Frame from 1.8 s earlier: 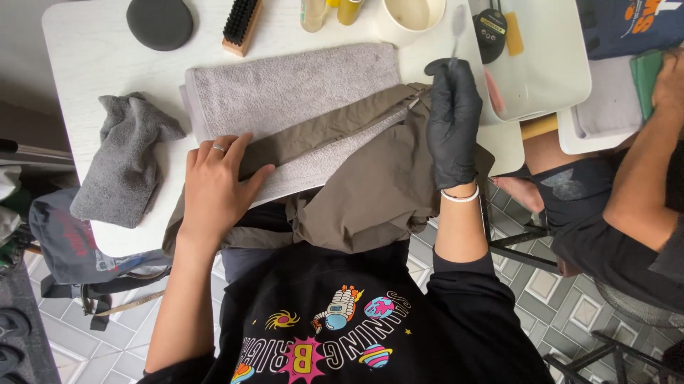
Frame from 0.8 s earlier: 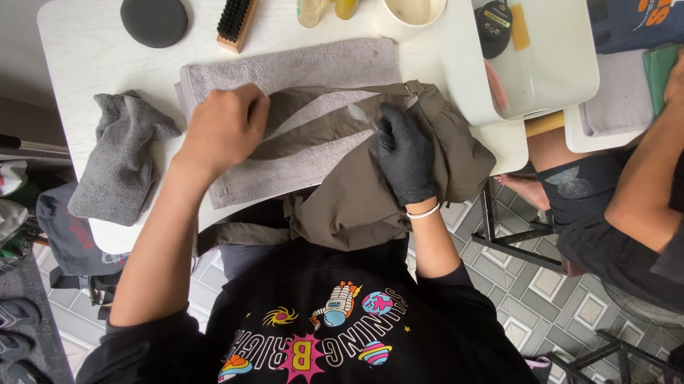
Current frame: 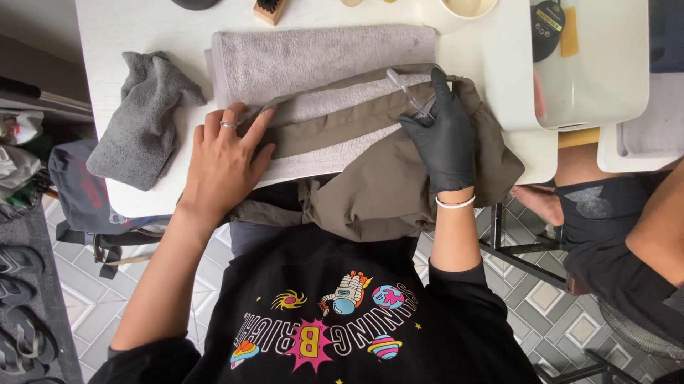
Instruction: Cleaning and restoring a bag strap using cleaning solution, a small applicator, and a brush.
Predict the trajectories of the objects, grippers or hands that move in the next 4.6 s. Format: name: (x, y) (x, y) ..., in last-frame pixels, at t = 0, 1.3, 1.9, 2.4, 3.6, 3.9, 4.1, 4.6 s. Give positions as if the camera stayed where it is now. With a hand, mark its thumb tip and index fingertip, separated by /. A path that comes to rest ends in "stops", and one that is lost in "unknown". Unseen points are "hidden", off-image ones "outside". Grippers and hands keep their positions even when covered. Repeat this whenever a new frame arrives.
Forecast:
clear-handled toothbrush: (413, 98) outside (432, 79) (319, 149) (327, 154) (333, 151) (334, 152) (329, 161)
olive-brown fabric bag with strap: (395, 165) (395, 166) (395, 167) (399, 159) (407, 162) stops
left hand: (267, 144)/(268, 109) (274, 156)/(266, 104) (276, 159)/(266, 102) (271, 158)/(265, 105) (270, 164)/(262, 108) stops
right hand: (401, 116)/(436, 67) (487, 5)/(484, 23) (442, 96)/(428, 103) (334, 172)/(326, 151) (336, 169)/(332, 163) (344, 168)/(339, 161) (345, 168)/(339, 160) (340, 172)/(335, 165)

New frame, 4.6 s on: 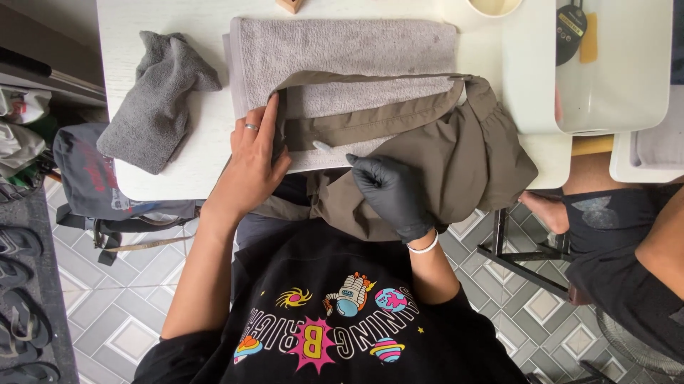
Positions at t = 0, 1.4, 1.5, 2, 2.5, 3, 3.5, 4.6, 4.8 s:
clear-handled toothbrush: (342, 156) (302, 152) (294, 150) (296, 157) (319, 155) (303, 166) (316, 157) (317, 133) (303, 144)
left hand: (282, 156)/(275, 95) (282, 158)/(269, 112) stops
right hand: (353, 167)/(348, 159) (311, 161)/(309, 155) (304, 156)/(303, 158) (306, 165)/(309, 176) (328, 167)/(328, 162) (312, 178)/(312, 167) (325, 173)/(327, 154) (324, 153)/(322, 146) (311, 161)/(307, 152)

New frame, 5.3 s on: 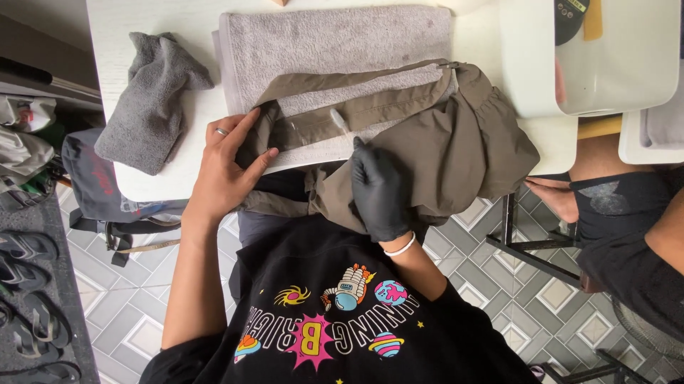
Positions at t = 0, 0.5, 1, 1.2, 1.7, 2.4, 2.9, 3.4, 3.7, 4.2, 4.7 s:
clear-handled toothbrush: (348, 133) (340, 146) (344, 143) (356, 138) (324, 137) (325, 134) (330, 129) (333, 129) (363, 101) (382, 78) (371, 81)
olive-brown fabric bag with strap: (419, 147) (416, 151) (414, 155) (414, 153) (413, 157) (413, 155) (417, 157) (415, 146) (426, 145) stops
dark gray cloth: (151, 102) (151, 102) (151, 102) (151, 102) (151, 102) (151, 102) (151, 102) (151, 102) (165, 80) (351, 112) (290, 134)
left hand: (276, 152)/(256, 110) (274, 154)/(256, 112) (273, 157)/(257, 114) (273, 158)/(258, 115) (273, 159)/(257, 114) (274, 159)/(259, 115) (273, 154)/(252, 112) (276, 160)/(247, 104) (170, 105)/(152, 66) (343, 141)/(363, 110) (282, 168)/(279, 141)
right hand: (357, 154)/(353, 141) (350, 169)/(347, 151) (349, 167)/(346, 159) (363, 160)/(361, 152) (332, 161)/(330, 147) (333, 156)/(330, 144) (340, 149)/(339, 142) (341, 146)/(338, 132) (372, 129)/(370, 108) (387, 101)/(383, 86) (375, 106)/(371, 93)

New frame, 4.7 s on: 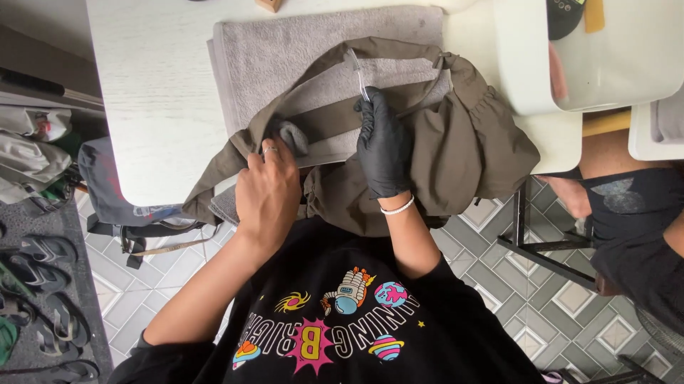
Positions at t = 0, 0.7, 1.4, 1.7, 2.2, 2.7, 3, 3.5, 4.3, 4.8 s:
clear-handled toothbrush: (361, 83) (356, 90) (373, 86) (420, 49) (422, 82) (407, 72) (432, 64) outside outside (395, 104)
olive-brown fabric bag with strap: (424, 145) (421, 144) (422, 147) (405, 155) (407, 159) (405, 163) (405, 155) (395, 156) (396, 157) (390, 153)
dark gray cloth: (286, 139) (233, 189) (184, 114) stops
left hand: (276, 172)/(273, 146) (220, 194)/(230, 195) (327, 165)/(297, 136) (310, 154)/(297, 142) (315, 149)/(300, 143) (297, 133)/(280, 86) (299, 115)/(277, 97) (308, 108)/(279, 89) stops
right hand: (366, 108)/(362, 96) (365, 114)/(361, 99) (377, 116)/(372, 99) (432, 78)/(427, 66) (410, 104)/(425, 93) (387, 111)/(413, 86) (432, 88)/(432, 80) outside (507, 9)/outside (407, 130)/(400, 106)

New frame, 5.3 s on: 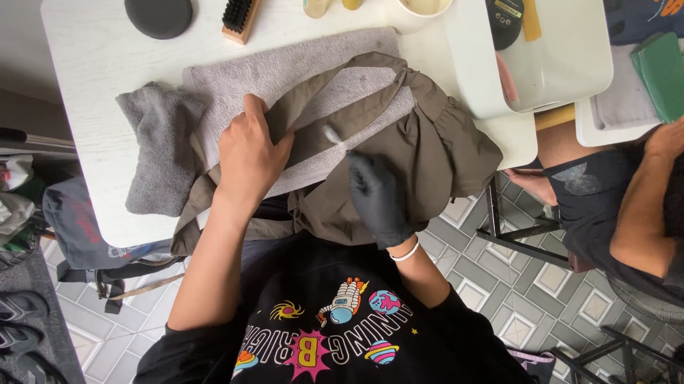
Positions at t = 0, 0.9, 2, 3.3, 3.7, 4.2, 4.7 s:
clear-handled toothbrush: (343, 146) (318, 149) (343, 134) (382, 126) (360, 133) (374, 125) (400, 110)
olive-brown fabric bag with strap: (393, 153) (395, 156) (400, 153) (374, 167) (365, 171) (371, 166) (378, 166)
left hand: (288, 136)/(263, 118) (272, 141)/(255, 117) (294, 156)/(262, 121) stops
right hand: (353, 169)/(350, 151) (330, 171)/(326, 158) (351, 155)/(347, 141) (388, 144)/(384, 137) (366, 154)/(364, 148) (386, 143)/(382, 137) (407, 128)/(401, 122)

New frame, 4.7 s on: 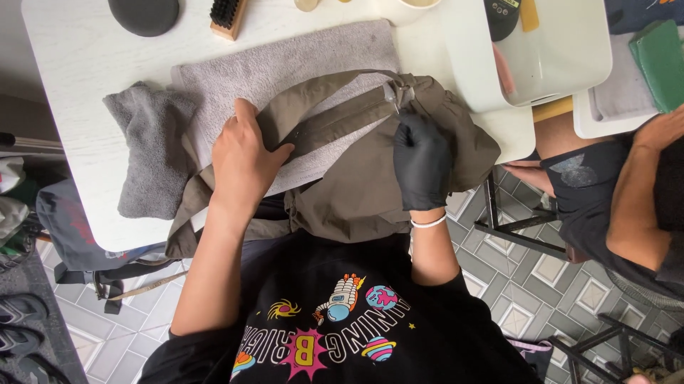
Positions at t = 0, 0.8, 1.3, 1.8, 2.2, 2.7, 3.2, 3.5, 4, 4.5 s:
clear-handled toothbrush: (395, 106) (387, 109) (381, 117) (397, 120) (469, 39) outside (443, 91) (412, 110) (392, 133) (396, 110)
right hand: (404, 124)/(397, 118) (389, 121)/(387, 121) (394, 131)/(388, 129) (406, 139)/(401, 134) (480, 66)/(472, 49) outside (457, 115)/(455, 99) (424, 127)/(418, 115) (400, 147)/(397, 139) (406, 133)/(404, 126)

